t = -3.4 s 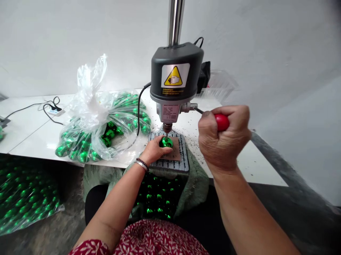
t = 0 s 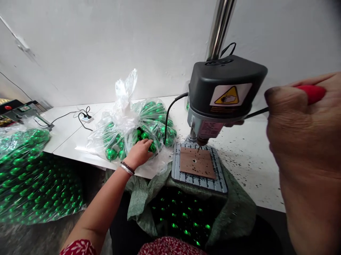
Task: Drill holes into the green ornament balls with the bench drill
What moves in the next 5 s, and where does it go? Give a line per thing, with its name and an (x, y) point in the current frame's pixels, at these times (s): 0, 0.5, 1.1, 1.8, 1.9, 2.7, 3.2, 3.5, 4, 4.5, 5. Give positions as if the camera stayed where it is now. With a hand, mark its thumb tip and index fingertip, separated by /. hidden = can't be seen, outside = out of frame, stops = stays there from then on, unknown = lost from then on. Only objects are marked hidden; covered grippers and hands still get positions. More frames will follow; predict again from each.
drill feed lever with red knob: hidden (310, 96) (305, 93) (310, 96) (311, 95) (303, 93) (306, 93) (307, 99) (302, 131) (292, 145) (273, 161)
green ornament ball: (151, 147) (159, 151) (186, 155) (191, 157) (191, 158) (189, 152) (191, 155) stops
left hand: (151, 151)/(153, 143) (161, 152)/(159, 143) (194, 157)/(190, 151) (200, 163)/(195, 151) (200, 162)/(195, 150) (197, 154)/(193, 144) (201, 164)/(198, 149) (202, 164)/(196, 148) stops

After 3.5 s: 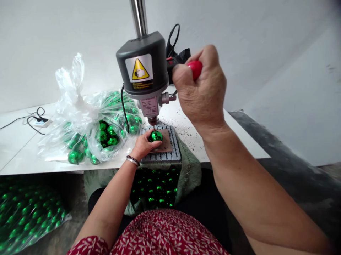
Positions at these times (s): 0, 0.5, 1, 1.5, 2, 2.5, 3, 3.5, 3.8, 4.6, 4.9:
drill feed lever with red knob: (194, 69) (194, 96) (192, 108) (188, 125) (195, 69) (197, 70) (196, 71) (194, 71) stops
green ornament ball: (156, 137) (157, 137) (157, 137) (157, 137) (155, 159) hidden hidden hidden hidden hidden hidden
green ornament ball: hidden hidden hidden hidden hidden hidden (117, 139) (142, 142) (142, 140) (155, 137) (156, 137)
left hand: (161, 142)/(156, 130) (161, 142)/(156, 130) (161, 143)/(156, 130) (161, 143)/(157, 131) (151, 162)/(149, 144) (117, 142)/(111, 139) (116, 142)/(116, 130) (145, 144)/(140, 134) (144, 139)/(142, 131) (160, 142)/(155, 130) (162, 143)/(160, 133)
right hand: (177, 68)/(189, 71) (182, 91)/(187, 96) (181, 104)/(186, 108) (179, 117)/(182, 118) (180, 69)/(186, 72) (180, 68)/(183, 72) (180, 71)/(185, 72) (177, 68)/(185, 72) stops

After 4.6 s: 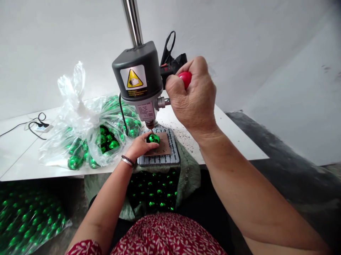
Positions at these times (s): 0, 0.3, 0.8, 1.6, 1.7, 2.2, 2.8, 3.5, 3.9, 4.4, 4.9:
drill feed lever with red knob: (184, 79) (185, 80) (188, 102) (185, 120) (186, 121) (185, 75) (188, 76) (187, 78) stops
green ornament ball: hidden hidden hidden hidden hidden hidden hidden (118, 142) (142, 142) (149, 140) (152, 139)
left hand: (158, 145)/(154, 133) (161, 146)/(158, 136) (161, 146)/(158, 138) (161, 146)/(158, 138) (161, 146)/(158, 138) (158, 149)/(155, 137) (115, 146)/(115, 142) (117, 143)/(119, 133) (143, 141)/(142, 137) (152, 140)/(152, 135) (157, 139)/(154, 134)
right hand: (170, 75)/(179, 79) (171, 75)/(179, 80) (173, 98)/(181, 100) (173, 113)/(178, 115) (173, 115)/(178, 117) (170, 78)/(178, 80) (173, 79)/(180, 77) (171, 80)/(179, 78) (170, 76)/(177, 78) (171, 75)/(178, 77) (170, 78)/(181, 79)

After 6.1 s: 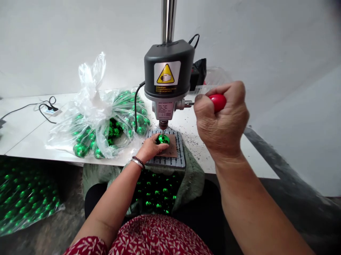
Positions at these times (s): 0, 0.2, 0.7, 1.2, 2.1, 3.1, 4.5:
drill feed lever with red knob: (217, 103) (216, 106) (212, 119) (208, 127) (220, 77) (221, 78) (219, 81)
green ornament ball: (163, 140) (162, 141) (163, 141) (163, 140) (144, 171) hidden hidden
green ornament ball: hidden hidden hidden hidden hidden (120, 131) (161, 140)
left hand: (168, 145)/(165, 137) (168, 146)/(165, 137) (168, 145)/(164, 136) (168, 146)/(164, 136) (142, 163)/(145, 161) (123, 128)/(120, 124) (165, 146)/(160, 134)
right hand: (202, 96)/(210, 99) (202, 101)/(209, 103) (199, 111)/(204, 113) (197, 118)/(202, 120) (203, 77)/(212, 78) (203, 76)/(212, 79) (201, 77)/(215, 80)

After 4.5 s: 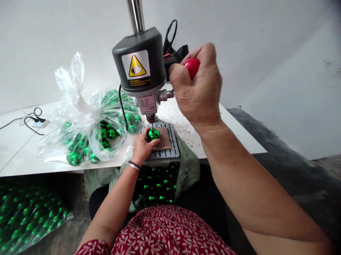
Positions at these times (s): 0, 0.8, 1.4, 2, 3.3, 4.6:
drill feed lever with red knob: (191, 67) (192, 77) (193, 95) (190, 112) (194, 70) (192, 72)
left hand: (158, 140)/(152, 129) (160, 139)/(154, 130) (160, 139)/(154, 131) (160, 140)/(153, 131) (118, 137)/(120, 132) (147, 145)/(146, 131)
right hand: (174, 66)/(187, 66) (174, 75)/(185, 77) (180, 92)/(186, 95) (177, 104)/(183, 106) (175, 71)/(184, 69) (175, 69)/(184, 72)

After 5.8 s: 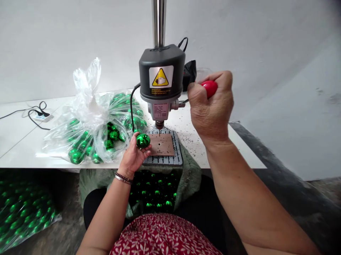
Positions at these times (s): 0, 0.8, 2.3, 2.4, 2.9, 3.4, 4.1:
drill feed lever with red knob: (209, 89) (208, 87) (210, 88) (209, 88) (208, 105) (206, 114) (198, 132)
green ornament ball: (143, 141) (155, 140) (160, 140) stops
left hand: (137, 136)/(139, 132) (159, 145)/(154, 133) (163, 146)/(160, 134) stops
right hand: (193, 84)/(201, 87) (194, 82)/(200, 87) (193, 83)/(204, 86) (192, 83)/(203, 86) (195, 100)/(201, 104) (194, 109)/(199, 111) (188, 123)/(195, 124)

